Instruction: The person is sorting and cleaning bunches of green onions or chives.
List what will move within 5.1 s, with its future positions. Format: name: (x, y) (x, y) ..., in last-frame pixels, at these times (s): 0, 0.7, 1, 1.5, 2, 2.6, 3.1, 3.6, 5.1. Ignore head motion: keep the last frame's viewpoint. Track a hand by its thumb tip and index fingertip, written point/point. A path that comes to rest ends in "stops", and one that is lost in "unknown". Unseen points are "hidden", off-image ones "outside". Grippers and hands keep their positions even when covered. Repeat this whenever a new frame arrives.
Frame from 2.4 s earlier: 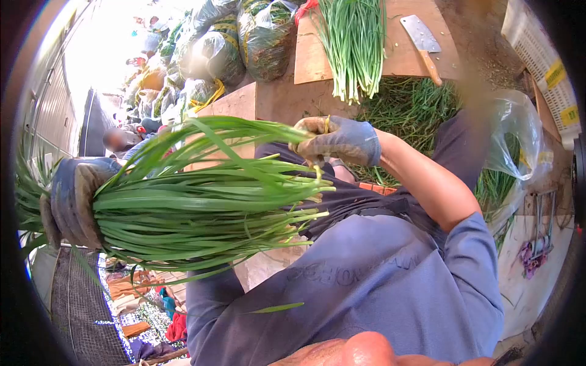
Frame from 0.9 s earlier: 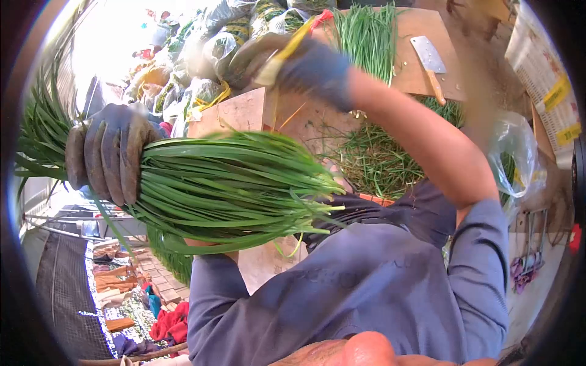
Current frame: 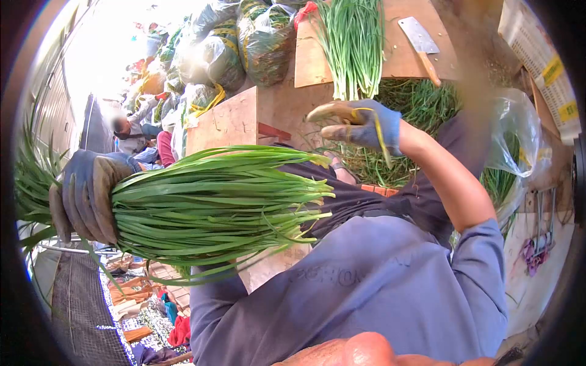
bunch of green chives: hidden hidden (203, 191) (191, 180) (191, 180) (187, 182) (195, 155) (190, 156) (207, 108)
right hand: (323, 135)/(314, 121) (261, 102)/(256, 107) (266, 102)/(260, 95) (336, 29)/(335, 33) (373, 168)/(382, 162) (326, 114)/(318, 117) (349, 86)/(338, 87) (325, 102)/(320, 84) (337, 125)/(336, 122)

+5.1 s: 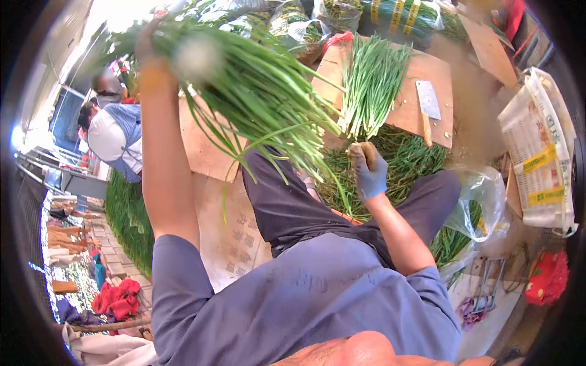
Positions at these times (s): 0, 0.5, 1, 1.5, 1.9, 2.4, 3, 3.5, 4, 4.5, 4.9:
bunch of green chives: (240, 84) (240, 83) (236, 91) (232, 76) (243, 77) (254, 78) (261, 66) (264, 66) (264, 66) (255, 63) (276, 64)
left hand: (159, 17)/(173, 14) (170, 38)/(174, 28) (164, 37)/(175, 32) (165, 30)/(175, 29) (164, 29)/(175, 26) (174, 19)/(191, 13) (183, 11)/(208, 2) (192, 15)/(203, 11) (195, 16)/(207, 13) (193, 14)/(201, 13) outside
right hand: (348, 149)/(346, 146) (321, 133)/(329, 126) (353, 188)/(360, 156) (345, 187)/(351, 157) (351, 174)/(353, 169) (308, 129)/(294, 124) (341, 202)/(350, 190) (315, 125)/(316, 118) (316, 109)/(314, 116) (361, 178)/(360, 183) (304, 112)/(336, 45)

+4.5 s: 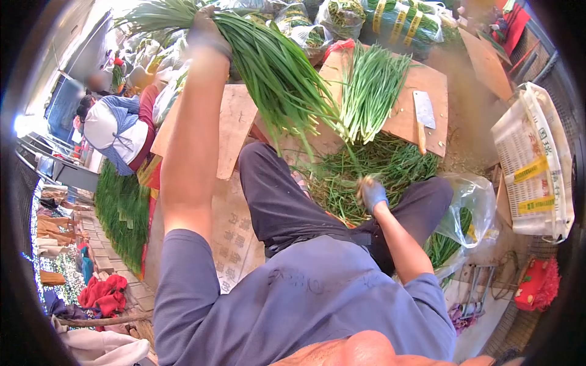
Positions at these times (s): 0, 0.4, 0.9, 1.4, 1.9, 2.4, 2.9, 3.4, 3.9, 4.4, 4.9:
bunch of green chives: (264, 62) (288, 64) (317, 96) (273, 91) (256, 93) (255, 94) (258, 95) (253, 98) (247, 102) (259, 102) (251, 102)
left hand: (208, 8)/(216, 7) outside outside (209, 25)/(218, 26) (192, 33)/(200, 34) (188, 38)/(200, 37) (185, 49)/(202, 45) (178, 66)/(192, 60) (172, 68)/(186, 61) (181, 61)/(196, 57) (173, 63)/(190, 59)
right hand: (357, 182)/(356, 186) (313, 111)/(349, 51) (298, 59)/(291, 51) (367, 167)/(362, 170) (327, 151)/(322, 131) (315, 147)/(323, 126) (316, 143)/(326, 141) (399, 123)/(393, 148) (444, 196)/(438, 212) (317, 146)/(319, 141) (361, 193)/(366, 185)

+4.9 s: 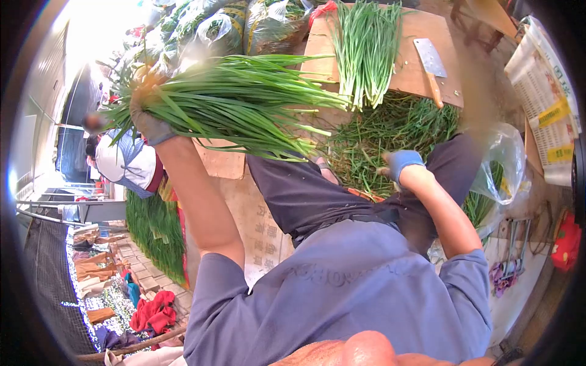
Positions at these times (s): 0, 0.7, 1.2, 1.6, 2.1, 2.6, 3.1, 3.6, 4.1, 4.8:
bunch of green chives: (229, 101) (240, 102) (240, 102) (250, 104) (261, 102) (258, 110) (262, 107) (268, 107) (269, 100) (271, 100)
left hand: (135, 94)/(150, 83) (151, 85)/(168, 78) (166, 72)/(179, 66) (169, 76)/(184, 72) (169, 76)/(191, 67) (173, 81)/(188, 75) (178, 75)/(192, 71) (187, 71)/(203, 63) (175, 68)/(186, 59) (173, 76)/(194, 67)
right hand: (380, 165)/(383, 155) (283, 96)/(285, 122) (271, 88)/(274, 93) (444, 71)/(423, 64) (346, 123)/(336, 134) (362, 141)/(355, 142) (321, 136)/(322, 124) (391, 108)/(379, 116) (365, 148)/(363, 138) (331, 130)/(321, 134)

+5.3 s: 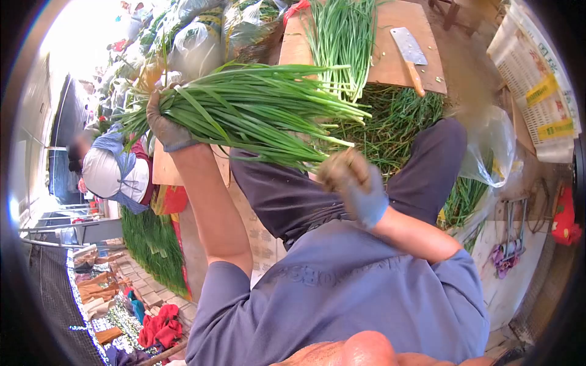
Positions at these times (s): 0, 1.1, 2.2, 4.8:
bunch of green chives: (243, 108) (249, 109) (232, 78) (247, 54)
left hand: (155, 96)/(165, 85) (160, 92)/(169, 78) (128, 67)/(141, 53) (136, 10)/(150, 15)
right hand: (334, 160)/(322, 160) (344, 125)/(340, 127) (310, 141)/(301, 146) (268, 133)/(268, 108)

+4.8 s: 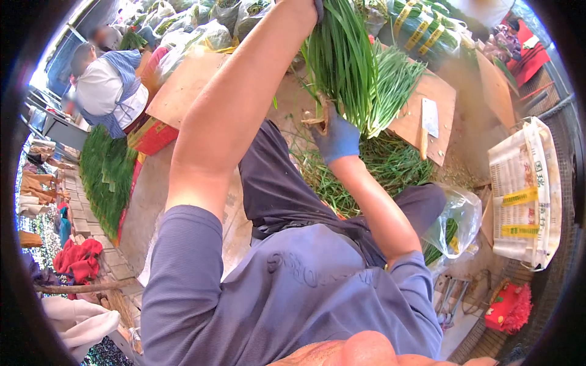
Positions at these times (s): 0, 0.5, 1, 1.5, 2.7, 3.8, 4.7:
bunch of green chives: (341, 55) (330, 55) (315, 46) (342, 47) (425, 154) (422, 157) (422, 166)
left hand: outside outside outside outside (358, 135)/(361, 131) (388, 188)/(376, 185) (389, 176)/(385, 183)
right hand: (312, 121)/(323, 103) (329, 167)/(328, 158) (363, 152)/(367, 147) (378, 119)/(427, 81) (477, 148)/(469, 132) (484, 153)/(467, 134) (481, 158)/(469, 147)

